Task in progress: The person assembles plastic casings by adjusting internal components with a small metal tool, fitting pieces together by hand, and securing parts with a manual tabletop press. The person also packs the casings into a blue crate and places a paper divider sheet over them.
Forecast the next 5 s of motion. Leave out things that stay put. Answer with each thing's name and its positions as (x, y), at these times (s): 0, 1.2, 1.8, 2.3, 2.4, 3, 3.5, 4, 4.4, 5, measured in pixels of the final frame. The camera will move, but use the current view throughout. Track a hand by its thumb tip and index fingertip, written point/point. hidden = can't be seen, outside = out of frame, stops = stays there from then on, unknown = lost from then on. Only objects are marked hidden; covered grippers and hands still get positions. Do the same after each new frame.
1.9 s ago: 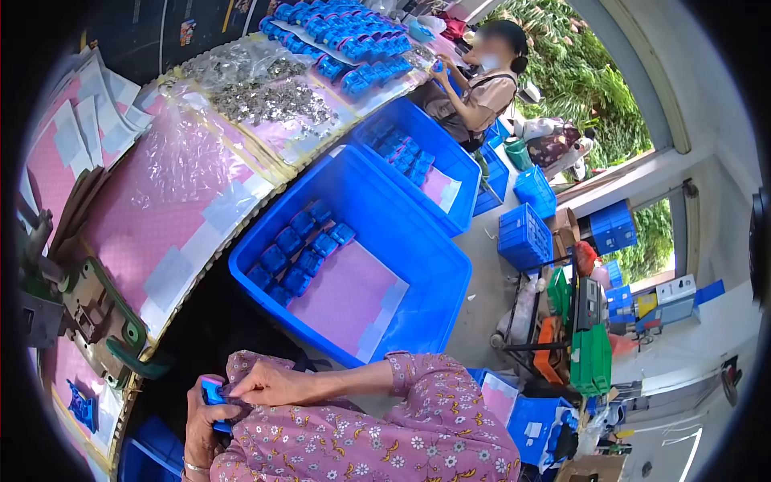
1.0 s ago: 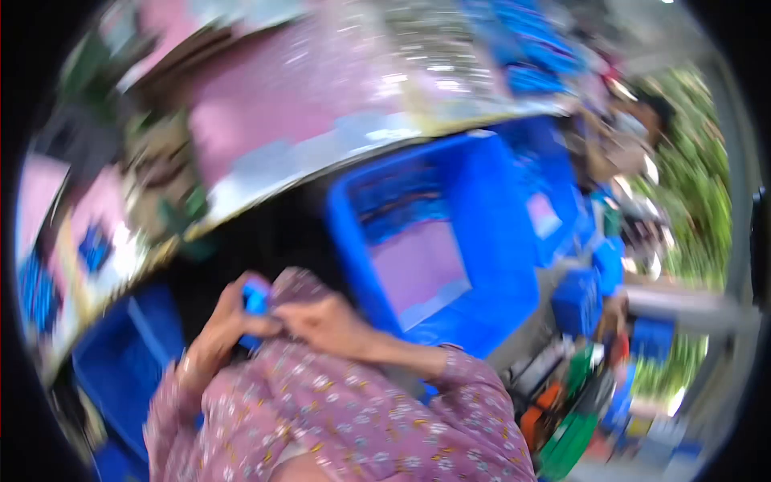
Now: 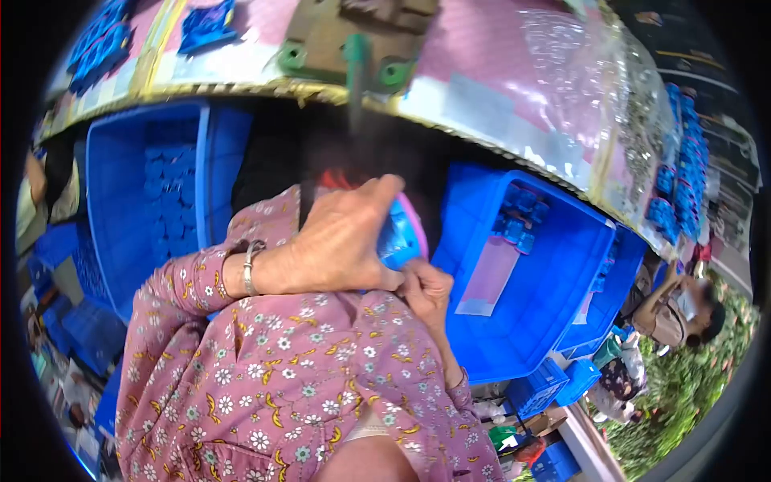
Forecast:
blue plastic casing with pink rim: (401, 234) (413, 231) (487, 178) (493, 196) (496, 200) (488, 210) (483, 215) (467, 212) (427, 213) (347, 208)
small metal screwdriver: hidden hidden hidden hidden hidden hidden hidden (644, 279) (503, 222) (392, 247)
left hand: (391, 264)/(393, 191) (425, 210)/(431, 217) (495, 186)/(502, 178) (497, 161)/(510, 182) (498, 149)/(519, 181) (503, 187)/(508, 180) (500, 187)/(502, 192) (480, 190)/(488, 191) (434, 161)/(458, 191) (348, 179)/(381, 182)
right hand: (396, 270)/(391, 266) (445, 218)/(435, 198) (522, 193)/(504, 200) (655, 278)/(650, 286) (660, 286)/(657, 289) (650, 275)/(646, 275) (662, 280)/(648, 285) (640, 276)/(637, 267) (506, 249)/(492, 236) (410, 260)/(408, 255)

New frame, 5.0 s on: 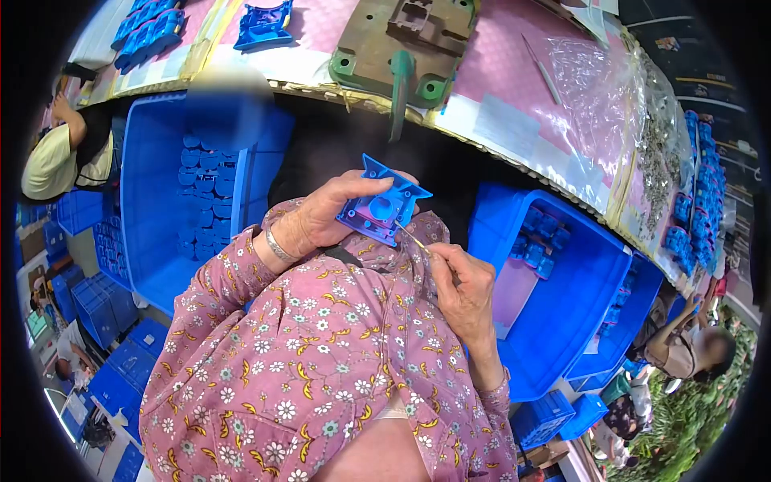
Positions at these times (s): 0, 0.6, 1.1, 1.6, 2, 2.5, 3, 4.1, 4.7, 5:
blue plastic casing with pink rim: (382, 202) (381, 200) (387, 204) (446, 186) (521, 145) stops
small metal screwdriver: (419, 243) (420, 245) (423, 249) (460, 228) (523, 185) (523, 175) (520, 173) (517, 181) stops
left hand: (386, 175)/(414, 184) (389, 183)/(411, 181) (395, 188)/(416, 183) (460, 176)/(460, 164) (529, 141)/(519, 127) (528, 143)/(511, 118) (526, 141)/(512, 119) (525, 143)/(511, 123) stops
right hand: (434, 257)/(433, 253) (434, 258)/(432, 254) (437, 262)/(435, 259) (474, 242)/(471, 240) (537, 193)/(530, 195) (534, 187)/(531, 194) (531, 186)/(527, 190) (525, 191)/(519, 194) (518, 191)/(512, 199) (520, 191)/(514, 199)

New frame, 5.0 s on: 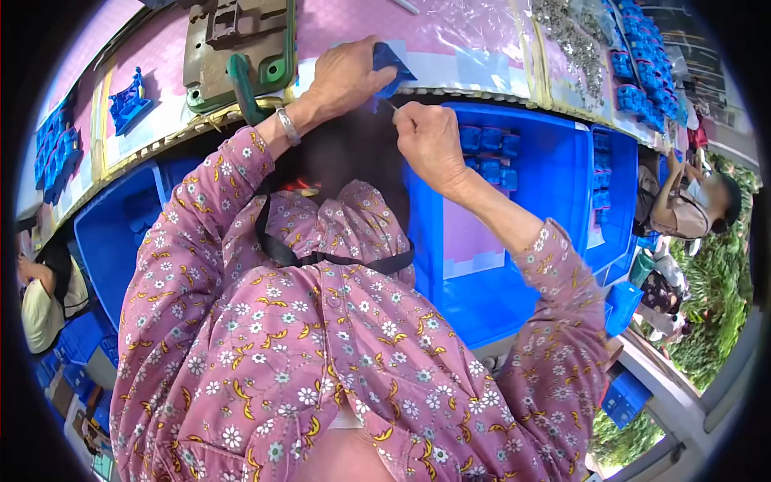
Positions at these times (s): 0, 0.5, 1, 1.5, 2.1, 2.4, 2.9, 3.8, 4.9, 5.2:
blue plastic casing with pink rim: (388, 71) (389, 162) (372, 184) (370, 178) (374, 65) (374, 64) (373, 68) (374, 68) (363, 72) (339, 123)
small metal screwdriver: (394, 108) hidden hidden hidden (389, 99) (396, 95) (388, 90) (389, 91) (382, 126) (362, 170)
left hand: (392, 68)/(375, 54) (363, 178)/(372, 145) (358, 235)/(375, 226) (359, 236)/(380, 214) (382, 61)/(359, 53) (385, 67)/(351, 55) (379, 64)/(353, 54) (379, 63)/(354, 57) (376, 96)/(373, 55) (353, 131)/(327, 108)
right hand: (404, 112)/(405, 124) (388, 185)/(394, 180) (351, 205)/(367, 194) (354, 197)/(366, 187) (402, 100)/(405, 107) (404, 99)/(408, 105) (401, 96)/(406, 108) (399, 94)/(410, 108) (389, 137)/(388, 134) (368, 187)/(362, 190)

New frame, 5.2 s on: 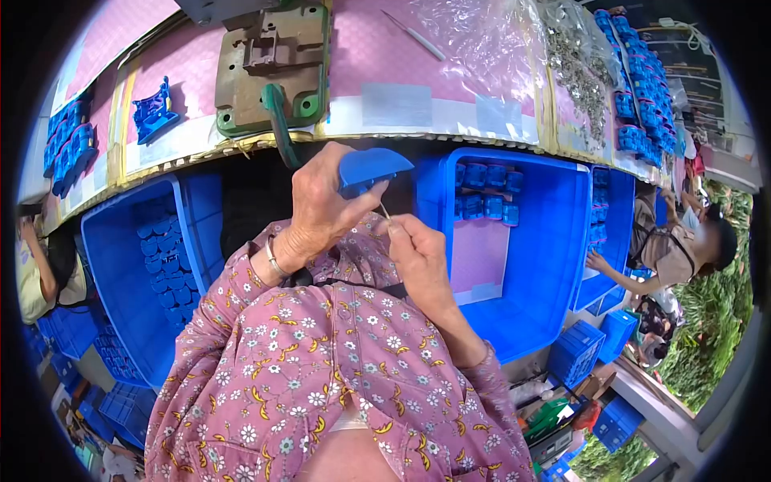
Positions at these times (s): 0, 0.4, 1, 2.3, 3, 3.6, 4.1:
blue plastic casing with pink rim: (371, 171) (391, 184) (415, 191) (415, 175) (387, 173) (406, 228) (400, 238)
small metal screwdriver: (385, 213) (406, 230) (432, 242) (448, 206) (468, 162) (456, 184) (465, 197)
left hand: (383, 179)/(361, 156) (400, 193)/(379, 169) (425, 208)/(405, 180) (406, 189)/(412, 162) (393, 200)/(399, 183) (388, 218)/(401, 173) (356, 261)/(400, 181)
right hand: (390, 229)/(384, 231) (406, 248)/(405, 252) (438, 257)/(429, 274) (457, 220)/(450, 234) (466, 174)/(450, 180) (443, 209)/(431, 195) (445, 232)/(440, 218)

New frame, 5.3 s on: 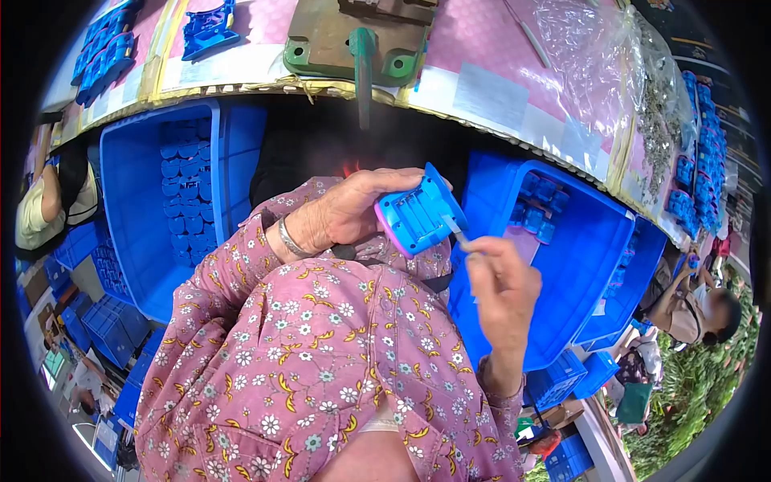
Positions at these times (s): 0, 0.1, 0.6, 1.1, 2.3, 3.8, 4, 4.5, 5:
blue plastic casing with pink rim: (420, 214) (419, 216) (420, 219) (415, 218) (419, 220) (419, 217) (423, 214) (449, 196) (549, 166)
small metal screwdriver: (461, 239) (439, 247) (430, 245) (421, 239) (415, 234) (458, 223) (499, 209) (572, 93) (661, 263)
left hand: (420, 172)/(447, 189) (420, 174)/(445, 189) (428, 184)/(443, 194) (422, 170)/(441, 192) (429, 172)/(435, 195) (429, 167)/(439, 193) (436, 171)/(440, 186) (462, 156)/(461, 156) (573, 144)/(562, 133)
right hand: (473, 257)/(471, 247) (452, 261)/(457, 259) (438, 255)/(446, 255) (435, 254)/(436, 250) (427, 248)/(426, 241) (465, 242)/(463, 235) (496, 226)/(493, 219) (575, 106)/(572, 108) (660, 260)/(658, 260)

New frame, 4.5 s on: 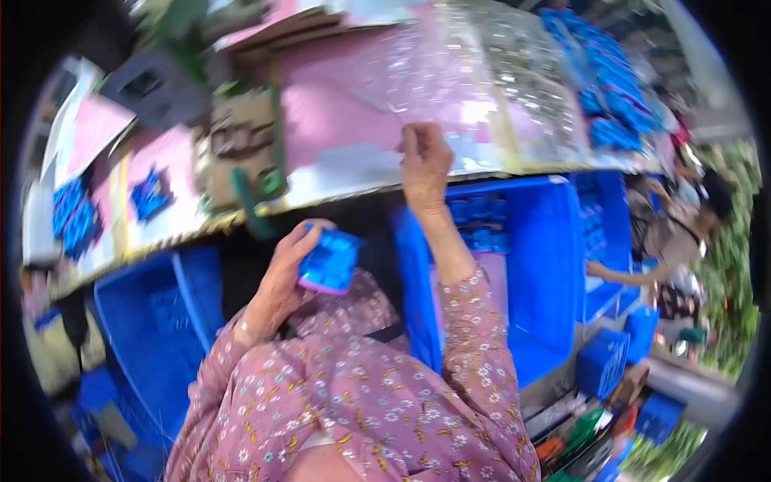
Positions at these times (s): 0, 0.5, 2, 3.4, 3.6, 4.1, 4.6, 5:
blue plastic casing with pink rim: (329, 260) (396, 195) (458, 163) (434, 150) (437, 149) (434, 150) (429, 151) (421, 154)
small metal screwdriver: (399, 122) (610, 197) hidden hidden hidden hidden hidden hidden
left hand: (318, 228)/(330, 227) (400, 166)/(399, 162) (463, 139)/(458, 144) (437, 127)/(440, 130) (439, 126)/(442, 130) (436, 126)/(439, 130) (433, 128)/(431, 132) (417, 127)/(415, 129)
right hand: (406, 130)/(407, 134) (608, 196)/(606, 197) (645, 214)/(633, 207) (631, 182)/(628, 181) (631, 182)/(628, 181) (639, 202)/(631, 194) (643, 212)/(638, 206) (571, 156)/(564, 154)

